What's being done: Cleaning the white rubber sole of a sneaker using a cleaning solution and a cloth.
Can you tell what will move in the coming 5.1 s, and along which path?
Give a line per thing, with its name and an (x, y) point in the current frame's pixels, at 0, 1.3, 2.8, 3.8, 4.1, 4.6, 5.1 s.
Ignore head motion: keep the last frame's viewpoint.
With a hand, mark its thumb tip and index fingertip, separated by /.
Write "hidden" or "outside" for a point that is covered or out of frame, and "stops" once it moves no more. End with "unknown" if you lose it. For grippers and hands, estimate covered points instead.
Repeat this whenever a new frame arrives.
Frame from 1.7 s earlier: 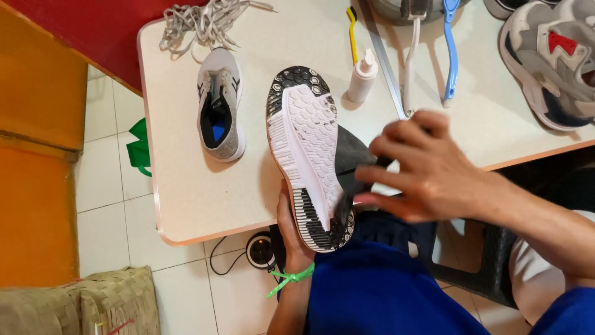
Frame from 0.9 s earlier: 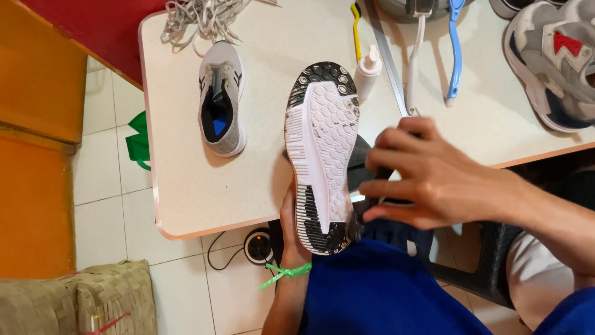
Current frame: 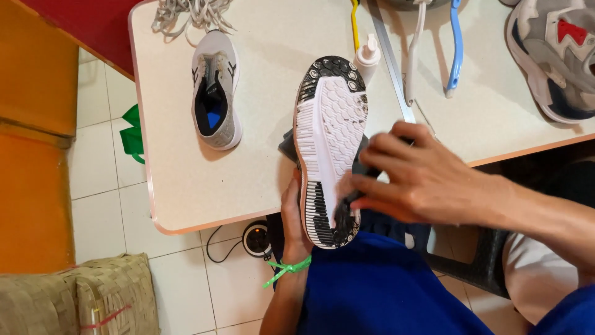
black scrubbing brush: (370, 172) (378, 172) (382, 146) (389, 127) (386, 129) (387, 125) (376, 168)
left hand: (296, 169)/(322, 156) (302, 172)/(322, 157) (296, 177)/(316, 160) (294, 178)/(313, 162) (295, 178)/(319, 164) (295, 179)/(320, 165) (291, 180)/(317, 175)
right hand: (352, 208)/(359, 182) (365, 217)/(363, 189) (352, 175)/(362, 151) (357, 152)/(373, 134) (354, 154)/(371, 135) (354, 158)/(367, 136) (355, 203)/(355, 182)

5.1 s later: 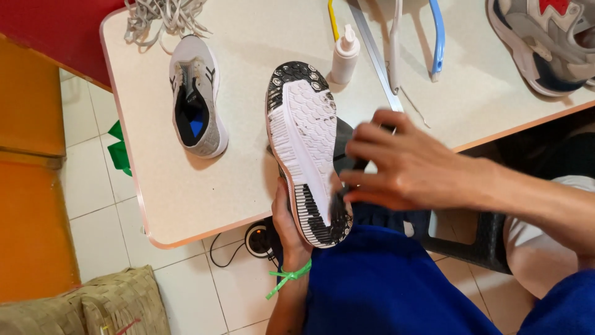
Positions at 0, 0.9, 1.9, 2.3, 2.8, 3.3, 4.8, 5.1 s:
sneaker with white and black sole: (306, 154) (299, 155) (293, 149) (291, 149) (299, 148) (315, 155) (309, 154) (309, 155)
black scrubbing brush: (361, 165) (378, 137) (387, 184) (407, 167) (392, 167) (374, 174) (381, 122) (378, 124)
left hand: (278, 182)/(304, 175) (283, 181)/(306, 160) (270, 182)/(292, 166) (267, 184)/(289, 162) (273, 180)/(300, 166) (284, 182)/(305, 160) (280, 180)/(301, 162) (280, 181)/(304, 170)
right hand: (343, 202)/(341, 180) (349, 165)/(362, 146) (350, 201)/(373, 188) (370, 182)/(394, 170) (355, 196)/(374, 175) (357, 211)/(359, 190) (340, 142)/(373, 128) (341, 150)/(369, 134)

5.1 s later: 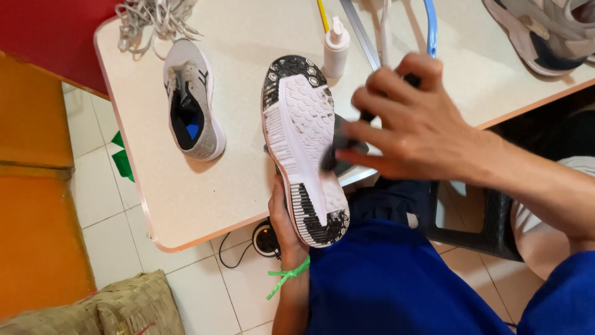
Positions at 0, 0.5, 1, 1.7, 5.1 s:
sneaker with white and black sole: (302, 152) (293, 149) (292, 150) (289, 148) (269, 168)
black scrubbing brush: (367, 117) (380, 113) (379, 120) (367, 160) hidden
left hand: (275, 180)/(298, 167) (272, 175)/(286, 156) (273, 176)/(286, 161) (273, 175)/(281, 153) (251, 193)/(263, 178)
right hand: (331, 145)/(358, 127) (343, 140)/(370, 121) (342, 156)/(365, 132) (340, 199)/(352, 172) unknown

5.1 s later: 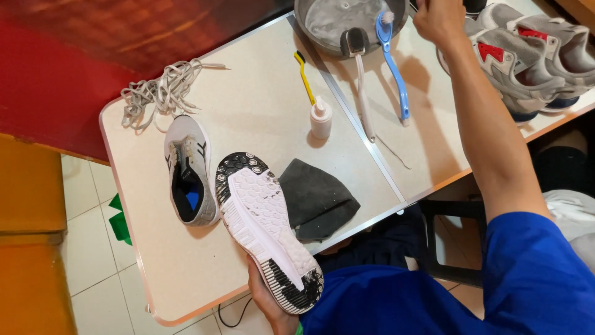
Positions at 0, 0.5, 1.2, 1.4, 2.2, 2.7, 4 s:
sneaker with white and black sole: (265, 231) (275, 232) (278, 235) (279, 232) (241, 231) (259, 216) (249, 214)
black scrubbing brush: hidden (420, 41) (404, 49) (410, 95) stops
dark gray cloth: (316, 199) (316, 199) (316, 199) (316, 199) (311, 197) (311, 218) (321, 217)
left hand: (249, 258)/(260, 240) (258, 260)/(267, 238) (258, 263)/(266, 240) (258, 261)/(267, 236) (233, 252)/(244, 236) (239, 244)/(255, 226) (230, 244)/(250, 230)

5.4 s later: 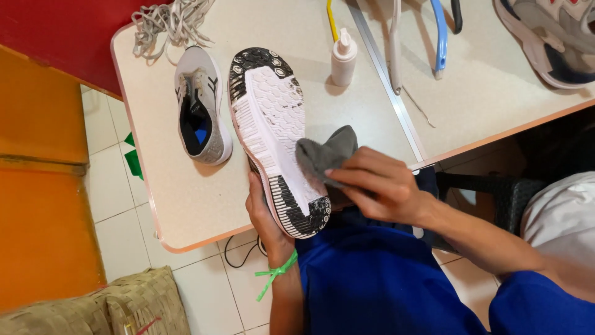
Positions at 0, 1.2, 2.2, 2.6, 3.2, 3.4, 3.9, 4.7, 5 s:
sneaker with white and black sole: (276, 143) (271, 137) (271, 138) (264, 142) (265, 141) (262, 141) (265, 140) (272, 142) (275, 142)
dark gray cloth: (328, 156) (334, 172) (337, 163) (336, 164) (339, 162) (342, 169) (342, 159) stops
left hand: (246, 164)/(272, 171) (242, 158)/(268, 165) (241, 155)/(268, 166) (235, 158)/(264, 166) (236, 161)/(264, 170) (234, 161)/(264, 170) (237, 161)/(265, 171) (244, 163)/(268, 176) (246, 164)/(270, 179)
right hand: (337, 180)/(329, 178) (329, 216)/(319, 222) (329, 200)/(312, 202) (334, 187)/(328, 185) (331, 198)/(316, 195) (329, 212)/(317, 208) (310, 202)/(304, 202) (327, 200)/(313, 206) (326, 200)/(314, 205)

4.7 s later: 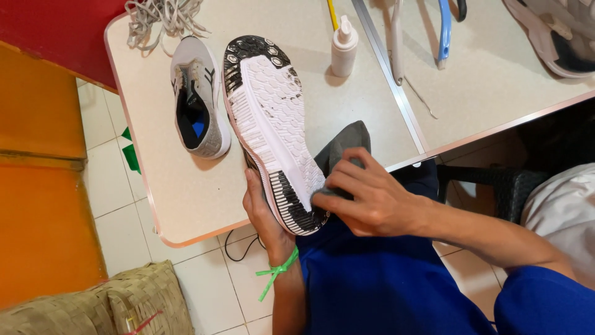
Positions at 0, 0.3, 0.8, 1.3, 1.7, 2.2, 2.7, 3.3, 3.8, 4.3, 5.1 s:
sneaker with white and black sole: (272, 135) (275, 135) (268, 134) (263, 133) (261, 136) (274, 138) (278, 138) (277, 137) (279, 140) (280, 138) (285, 143)
left hand: (243, 156)/(268, 170) (246, 158)/(271, 173) (237, 155)/(266, 171) (235, 155)/(267, 167) (239, 161)/(267, 165) (242, 159)/(273, 169) (245, 164)/(275, 177) (243, 159)/(271, 174) (248, 153)/(273, 166) (250, 154)/(275, 166) (251, 147)/(275, 158)
right hand: (328, 194)/(314, 200) (328, 193)/(315, 199) (328, 198)/(318, 203) (328, 204)/(317, 206) (332, 206)/(320, 203) (335, 195)/(329, 201) (331, 183)/(322, 189) (337, 173)/(330, 175) (328, 185)/(319, 191) (326, 196)/(316, 206) (336, 169)/(313, 180)

